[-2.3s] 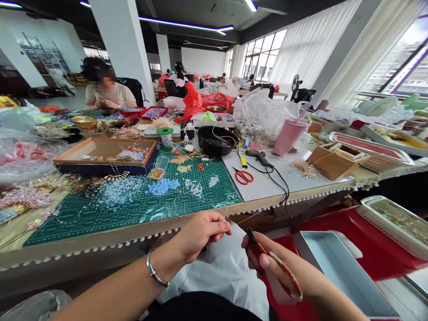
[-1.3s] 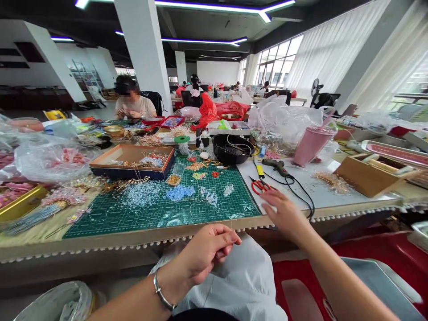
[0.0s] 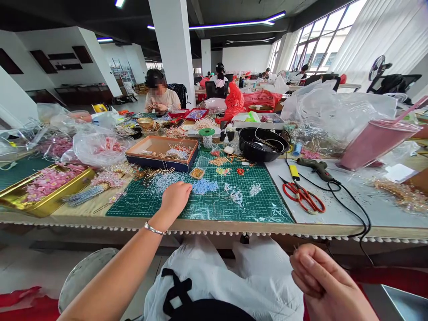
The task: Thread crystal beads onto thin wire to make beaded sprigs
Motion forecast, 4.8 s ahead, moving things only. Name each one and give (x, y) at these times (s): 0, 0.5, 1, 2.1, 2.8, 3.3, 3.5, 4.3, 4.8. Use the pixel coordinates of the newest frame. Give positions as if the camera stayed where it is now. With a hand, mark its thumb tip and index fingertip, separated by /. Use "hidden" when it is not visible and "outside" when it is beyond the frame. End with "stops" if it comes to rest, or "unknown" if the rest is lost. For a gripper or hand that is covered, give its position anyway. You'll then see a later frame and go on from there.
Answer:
thin beading wire: (295, 249) (276, 248) (255, 247) (266, 269) (266, 274) (266, 272) (266, 274) stops
pale blue petal bead: hidden hidden (252, 242) (257, 263) (258, 270) (257, 270) (257, 271) (258, 276) (258, 277)
left hand: (192, 188)/(195, 189) (192, 190)/(189, 191) (255, 253)/(253, 249) (260, 263)/(258, 265) (260, 270)/(263, 273) (260, 268)/(262, 273) (259, 268)/(262, 274) (258, 274)/(264, 278) (260, 273)/(263, 280)
right hand: (303, 255)/(302, 267) (291, 262)/(287, 269) (263, 248)/(259, 261) (274, 278)/(271, 280) (273, 279)/(267, 285) (275, 284)/(269, 283) (272, 285)/(269, 288) (272, 285)/(267, 294) (272, 282)/(268, 286)

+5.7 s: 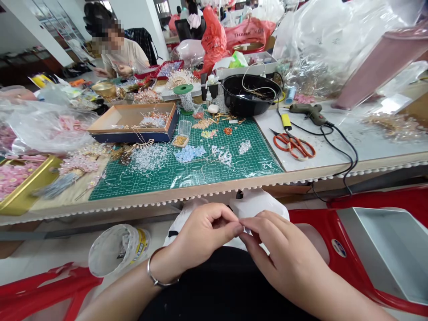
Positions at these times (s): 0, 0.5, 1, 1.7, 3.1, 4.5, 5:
thin beading wire: (245, 229) hidden hidden hidden (263, 181) hidden (283, 174)
small clear crystal bead: hidden hidden hidden (265, 129) (256, 176) hidden hidden
left hand: (246, 226)/(240, 234) (245, 217)/(243, 224) (247, 148)/(245, 155) (262, 129)/(263, 132) (258, 174)/(256, 174) (262, 138)/(261, 142) (270, 171)/(268, 172)
right hand: (249, 233)/(239, 229) (260, 222)/(250, 215) (283, 204)/(282, 213) (299, 190)/(299, 202) (270, 183)/(274, 194) (287, 180)/(291, 189) (289, 180)/(295, 190)

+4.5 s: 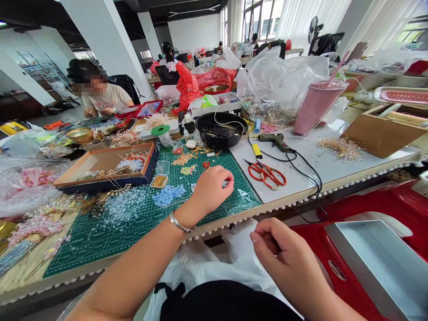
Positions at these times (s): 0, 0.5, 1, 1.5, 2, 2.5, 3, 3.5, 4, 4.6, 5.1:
thin beading wire: hidden (239, 247) (242, 255) (242, 256) (239, 243) (243, 243) (246, 243) (250, 243) (246, 254) stops
small clear crystal bead: hidden (233, 234) (237, 244) (237, 249) (238, 239) hidden hidden hidden hidden hidden hidden
small clear crystal bead: hidden hidden hidden hidden hidden hidden hidden (242, 227) (241, 242) (239, 245) (241, 245)
left hand: (230, 183)/(231, 187) (230, 238)/(228, 242) (234, 249)/(232, 253) (235, 251)/(232, 255) (237, 236)/(236, 240) (222, 193)/(224, 198) (221, 181)/(221, 189) (242, 230)/(240, 231) (240, 243)/(237, 247) (240, 245)/(239, 251) (241, 246)/(240, 254)
right hand: (254, 236)/(258, 246) (245, 254)/(250, 270) (249, 263)/(252, 281) (248, 264)/(253, 281) (243, 251)/(240, 251) (259, 236)/(258, 241) (259, 233)/(258, 239) (257, 249)/(260, 262) (251, 259)/(253, 272) stops

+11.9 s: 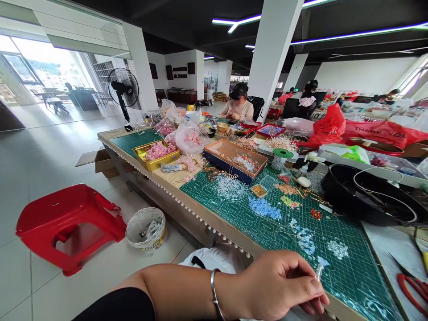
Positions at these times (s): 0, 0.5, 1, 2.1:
thin beading wire: (318, 280) (320, 283) (313, 269) (325, 284)
pale blue petal bead: (322, 262) (328, 269) (316, 254) (327, 270)
left hand: (326, 288)/(316, 288) (330, 294)/(320, 294) (324, 278)/(319, 288) (334, 290)/(328, 303)

